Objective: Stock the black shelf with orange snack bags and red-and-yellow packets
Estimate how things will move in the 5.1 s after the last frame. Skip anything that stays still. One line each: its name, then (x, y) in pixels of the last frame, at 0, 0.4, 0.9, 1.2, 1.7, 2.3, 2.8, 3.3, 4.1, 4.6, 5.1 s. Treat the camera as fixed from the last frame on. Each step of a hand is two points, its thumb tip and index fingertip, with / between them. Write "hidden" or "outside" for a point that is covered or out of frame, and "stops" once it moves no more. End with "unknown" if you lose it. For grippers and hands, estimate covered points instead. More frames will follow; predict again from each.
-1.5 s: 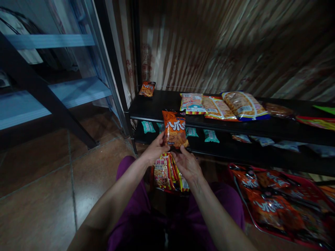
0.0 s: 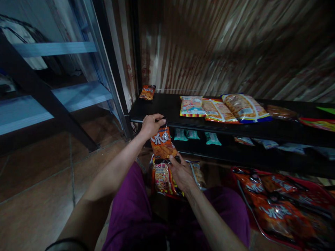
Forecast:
orange snack bag: (163, 143) (161, 141) (163, 135) (162, 129) (162, 128) (161, 135) (159, 135) (157, 126) (151, 98) (147, 95) (147, 97)
left hand: (165, 120)/(165, 120) (162, 116)/(161, 119) (152, 117)/(151, 117) (157, 139)/(156, 138) (157, 146)/(154, 141) (155, 149)/(152, 145) (152, 149)/(150, 146) (150, 139)/(148, 137) (145, 110)/(143, 105) (142, 104)/(141, 100) (142, 106)/(141, 103)
right hand: (169, 155)/(170, 149) (170, 152)/(169, 148) (170, 147)/(172, 144) (167, 143)/(169, 142) (164, 144)/(167, 143) (173, 118)/(174, 122) (169, 116)/(171, 121) (165, 108)/(169, 112) (152, 99)/(156, 96) (148, 96)/(150, 94) (149, 99)/(152, 97)

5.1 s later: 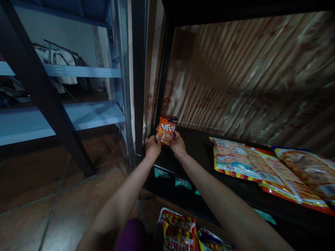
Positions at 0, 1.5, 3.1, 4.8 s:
left hand: (158, 142)/(156, 137) (163, 127)/(161, 125) (162, 127)/(158, 123) outside/(166, 244)
right hand: (168, 134)/(171, 131) (171, 126)/(173, 125) unknown

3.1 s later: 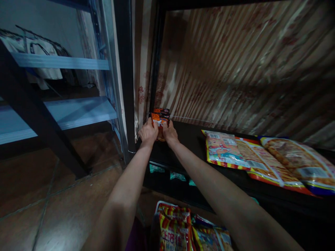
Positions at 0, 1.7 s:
left hand: (155, 122)/(151, 119) outside/(163, 237)

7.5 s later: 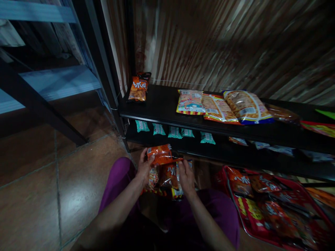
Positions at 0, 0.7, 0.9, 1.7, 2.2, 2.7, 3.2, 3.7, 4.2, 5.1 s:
orange snack bag: (160, 155) (166, 155) (165, 156) (163, 165) (153, 145) (155, 144) (160, 145) (163, 143) (166, 145) (167, 140)
left hand: (154, 155)/(147, 149) (152, 149)/(150, 145) (153, 156)/(151, 153) (159, 153)/(164, 150) (147, 135)/(148, 136) (147, 132)/(149, 134) (153, 132)/(154, 133) (162, 131)/(161, 133) (163, 129)/(160, 129) (163, 133)/(154, 125)
right hand: (179, 161)/(178, 156) (182, 147)/(185, 143) (180, 143)/(182, 142) (160, 133)/(162, 133) (166, 146)/(164, 145) (160, 158)/(166, 153) (163, 159)/(170, 150) (176, 155)/(175, 153) (176, 160)/(178, 154) (179, 161)/(181, 152)

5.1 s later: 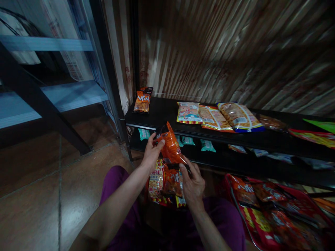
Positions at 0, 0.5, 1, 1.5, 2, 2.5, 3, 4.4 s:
orange snack bag: (170, 146) (170, 147) (168, 150) (169, 152) (170, 145) (164, 149) (164, 152) (168, 163)
left hand: (166, 140)/(158, 133) (162, 140)/(156, 134) (159, 138)/(156, 140) (160, 140)/(156, 141) (162, 140)/(157, 134) (154, 135)/(160, 135) (155, 137)/(157, 136) (162, 136)/(160, 133)
right hand: (181, 164)/(183, 157) (180, 163)/(182, 156) (179, 164)/(180, 159) (181, 165)/(182, 159) (182, 167)/(182, 158) (169, 178)/(162, 167) (173, 164)/(174, 160) (178, 143)/(180, 145)

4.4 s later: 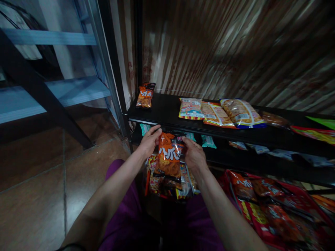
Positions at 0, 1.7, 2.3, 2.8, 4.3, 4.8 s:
orange snack bag: (170, 156) (174, 144) (168, 136) (168, 142) (167, 147) (164, 150)
left hand: (164, 129)/(163, 127) (167, 156)/(163, 140) (168, 147)/(162, 137) (165, 142)/(163, 143) (160, 143)/(158, 137) (162, 133)/(159, 134)
right hand: (180, 137)/(182, 139) (184, 130)/(181, 134) (170, 155)/(173, 156) (172, 157)/(175, 158) (179, 162)/(180, 159) (179, 165)/(178, 163)

